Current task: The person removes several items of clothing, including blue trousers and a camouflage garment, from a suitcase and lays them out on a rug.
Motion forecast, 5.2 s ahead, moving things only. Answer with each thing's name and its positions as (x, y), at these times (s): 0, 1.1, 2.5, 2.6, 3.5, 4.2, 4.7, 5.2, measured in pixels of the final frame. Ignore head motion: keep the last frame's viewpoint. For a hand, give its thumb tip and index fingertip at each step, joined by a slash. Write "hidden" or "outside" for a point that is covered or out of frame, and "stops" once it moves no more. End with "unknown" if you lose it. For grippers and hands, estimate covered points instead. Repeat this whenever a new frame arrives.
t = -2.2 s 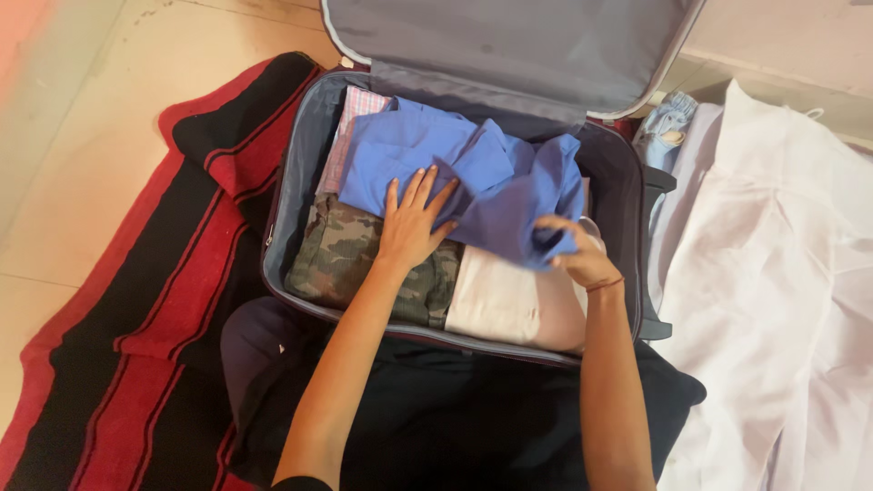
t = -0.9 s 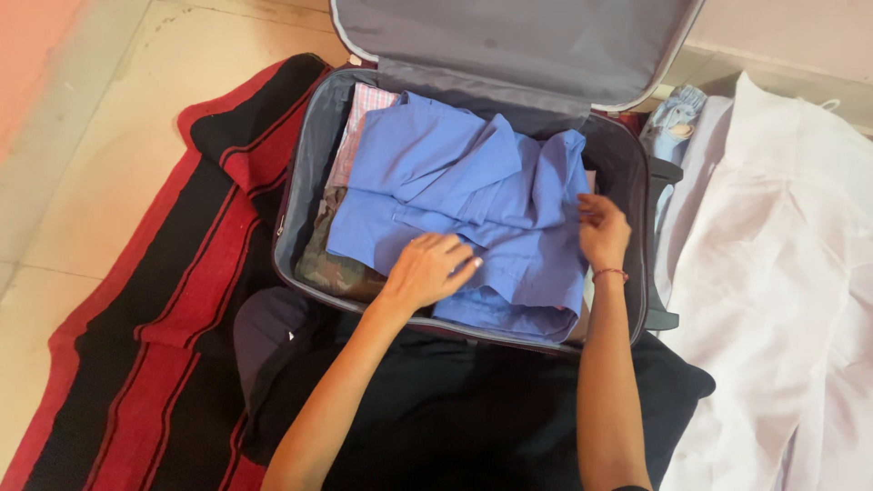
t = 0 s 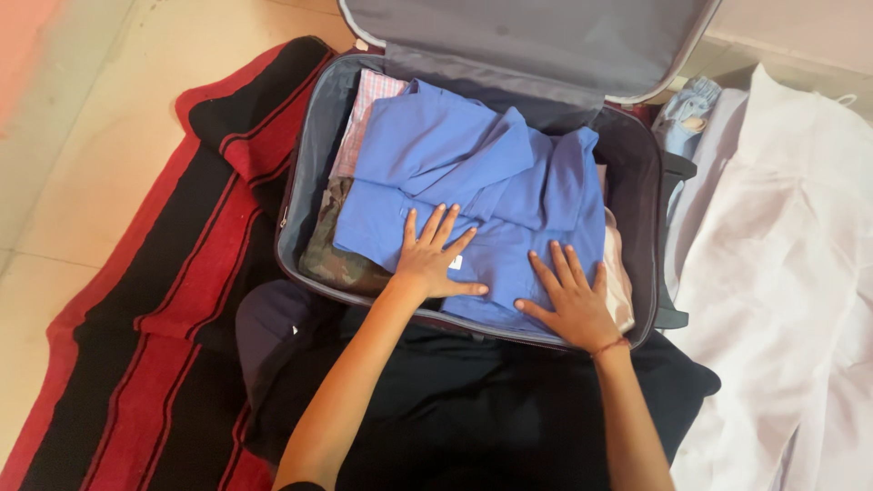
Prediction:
blue trousers: (477, 205) (482, 196) (483, 289) (479, 288) (477, 241) stops
left hand: (483, 296)/(474, 227) (369, 179)/(353, 177) (411, 276)/(414, 254) (412, 256)/(412, 237) (428, 242)/(406, 200) (428, 244)/(407, 201) (428, 246)/(408, 203) (437, 261)/(406, 209)
right hand: (518, 304)/(536, 252) (583, 243)/(590, 215) (503, 312)/(505, 254) (510, 287)/(494, 250) (450, 211)/(457, 163) (458, 207)/(464, 170) (477, 208)/(494, 168) (497, 196)/(542, 166)

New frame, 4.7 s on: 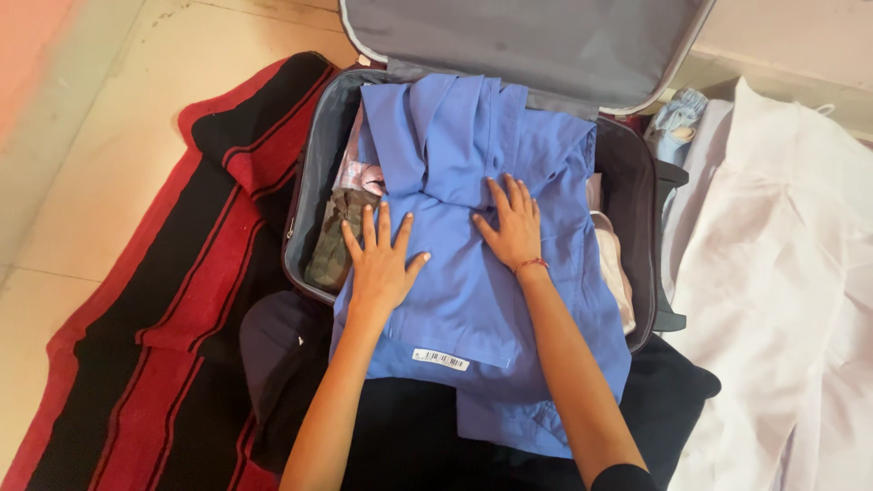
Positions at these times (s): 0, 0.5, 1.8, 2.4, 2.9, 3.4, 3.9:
blue trousers: (477, 245) (477, 244) (482, 208) (480, 186) (483, 195) (490, 192) (489, 191)
left hand: (428, 255)/(409, 213) (437, 269)/(407, 219) (442, 275)/(413, 224) (445, 275)/(416, 223) (442, 267)/(413, 217) (431, 255)/(423, 230) (518, 446)/(525, 369)
right hand: (476, 217)/(492, 178) (495, 205)/(538, 175) (526, 51)/(532, 45) (519, 88)/(563, 41) (549, 267)/(561, 229) (575, 282)/(597, 261) (591, 280)/(615, 263)

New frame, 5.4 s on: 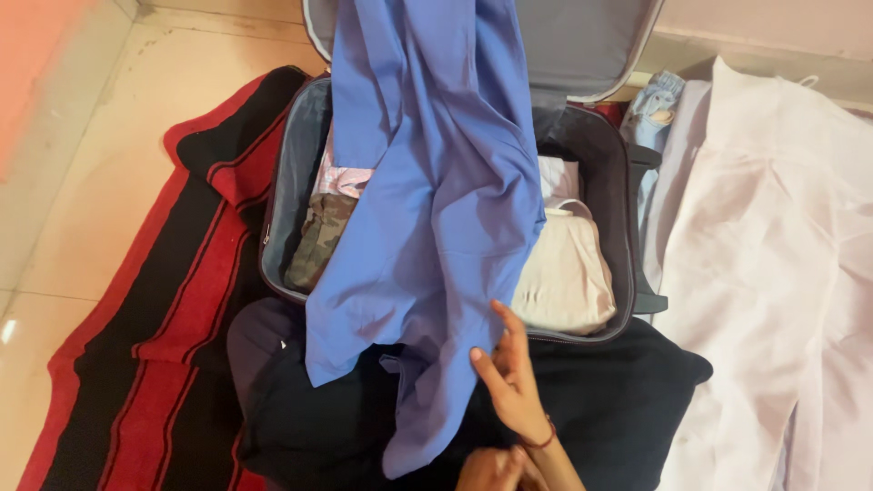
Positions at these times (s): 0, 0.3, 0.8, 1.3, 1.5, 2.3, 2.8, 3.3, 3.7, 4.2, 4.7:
blue trousers: (443, 191) (446, 193) (424, 227) (413, 219) (452, 162) (418, 228) (398, 248) (397, 246) (400, 245) (387, 252) (395, 258)
left hand: (540, 461)/(537, 453) (447, 388)/(453, 378) (410, 412)/(410, 398) (371, 371)/(387, 350) (337, 238)/(358, 223) (247, 231)/(260, 208) (190, 285)/(182, 273) (462, 386)/(461, 334) (409, 380)/(438, 350) (408, 394)/(440, 364) (407, 397)/(438, 363)
right hand: (474, 356)/(496, 305) (480, 379)/(512, 320) (514, 241)/(528, 219) (501, 162)/(494, 163) (634, 112)/(614, 95) (522, 305)/(527, 278) (473, 343)/(481, 315) (492, 331)/(493, 310) (539, 257)/(535, 237) (492, 161)/(505, 143) (595, 79)/(586, 87)

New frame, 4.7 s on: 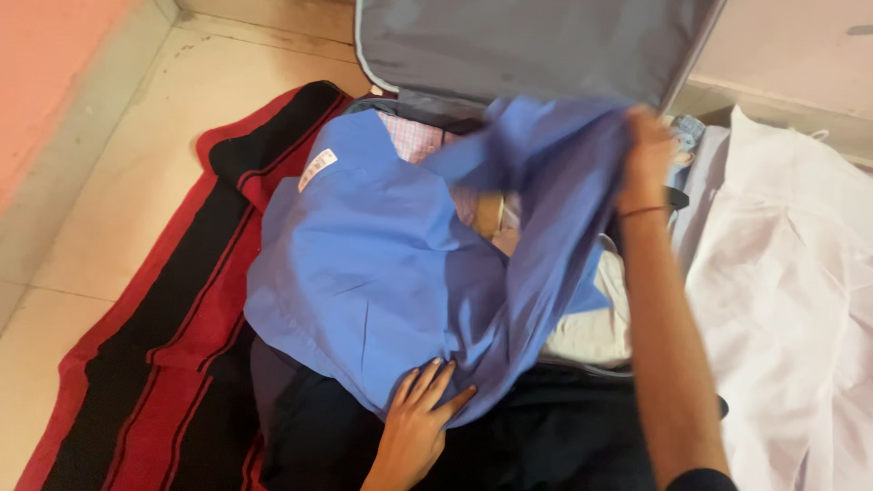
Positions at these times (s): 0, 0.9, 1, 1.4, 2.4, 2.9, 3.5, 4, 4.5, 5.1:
blue trousers: (430, 280) (485, 313) (495, 307) (492, 309) (484, 277) (495, 270) (492, 277) (499, 277) (502, 267) (500, 265)
left hand: (436, 421)/(469, 389) (489, 335)/(494, 317) (485, 293)/(493, 273) (454, 235)/(428, 206) (388, 186)/(371, 158) (435, 223)/(425, 190) (432, 223)/(419, 186) (414, 204)/(411, 195) (392, 191)/(385, 174) (400, 197)/(381, 167)
right hand: (637, 116)/(626, 123) (744, 334)/(729, 322) (739, 331)/(724, 320) (727, 331)/(720, 319) (723, 326)/(707, 318) (790, 283)/(796, 276) (760, 381)/(800, 404) (687, 244)/(683, 236) (677, 240)/(713, 211) (719, 387)/(751, 373)

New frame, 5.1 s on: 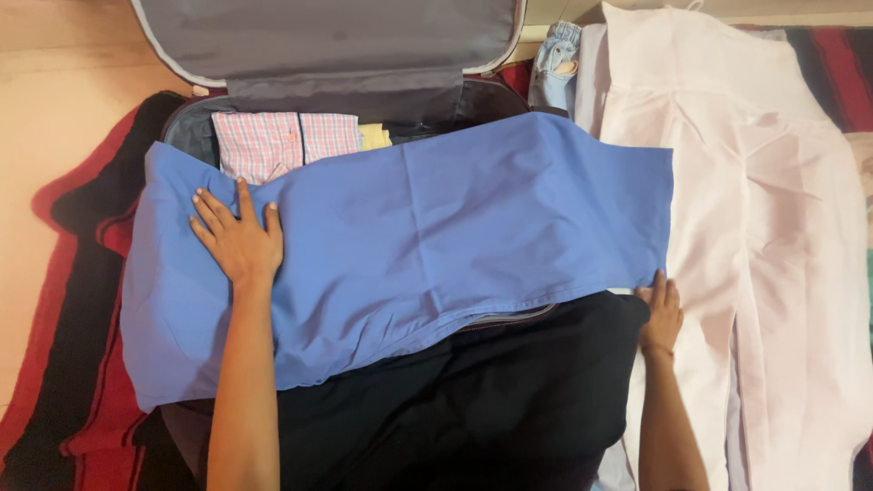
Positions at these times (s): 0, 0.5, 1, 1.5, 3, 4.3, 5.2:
blue trousers: (402, 243) (400, 241) (391, 241) (380, 252) (392, 281) (326, 196) (318, 215)
left hand: (272, 208)/(239, 183) (316, 258)/(296, 230) (345, 333)/(330, 309) (373, 350)/(342, 313) (300, 319)/(279, 299) (94, 180)/outside (115, 315)/(116, 291)
right hand: (638, 288)/(661, 266) (614, 318)/(649, 312) (640, 198)/(640, 190) (536, 147)/(550, 131) (523, 178)/(539, 146) (414, 135)/(428, 79) (510, 237)/(488, 212)

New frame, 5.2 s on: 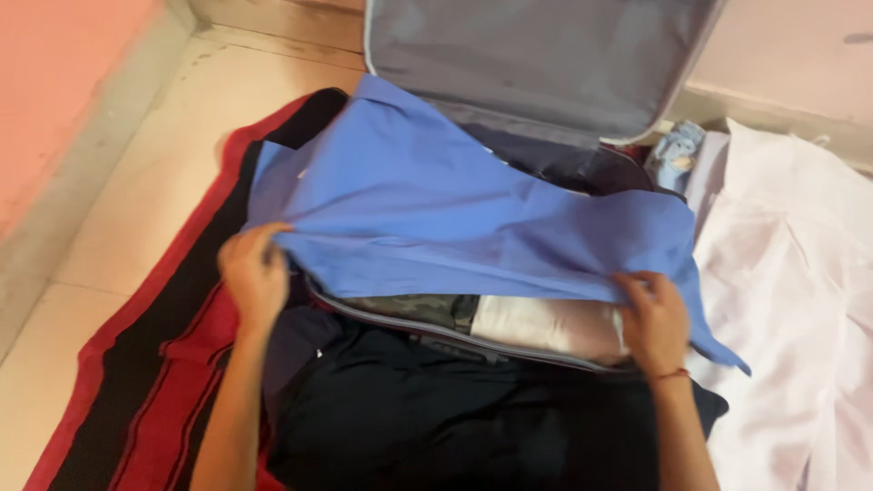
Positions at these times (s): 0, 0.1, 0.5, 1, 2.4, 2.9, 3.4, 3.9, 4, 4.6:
blue trousers: (464, 225) (462, 235) (485, 238) (489, 235) (489, 249) (479, 250) (480, 251) (484, 245) (483, 244) (480, 251)
left hand: (274, 250)/(283, 232) (240, 252)/(252, 236) (352, 235)/(355, 230) (498, 334)/(509, 302) (542, 306)/(535, 293) (532, 313)/(529, 286) (529, 306)/(526, 284) (527, 300)/(525, 275) (520, 302)/(516, 243) (469, 265)/(484, 245)
right hand: (629, 306)/(617, 275) (589, 321)/(585, 290) (642, 305)/(646, 295) (677, 321)/(686, 309) (740, 327)/(733, 318) (686, 237)/(685, 222) (696, 238)/(697, 243) (684, 317)/(685, 332) (652, 363)/(655, 379) (683, 376)/(743, 364)

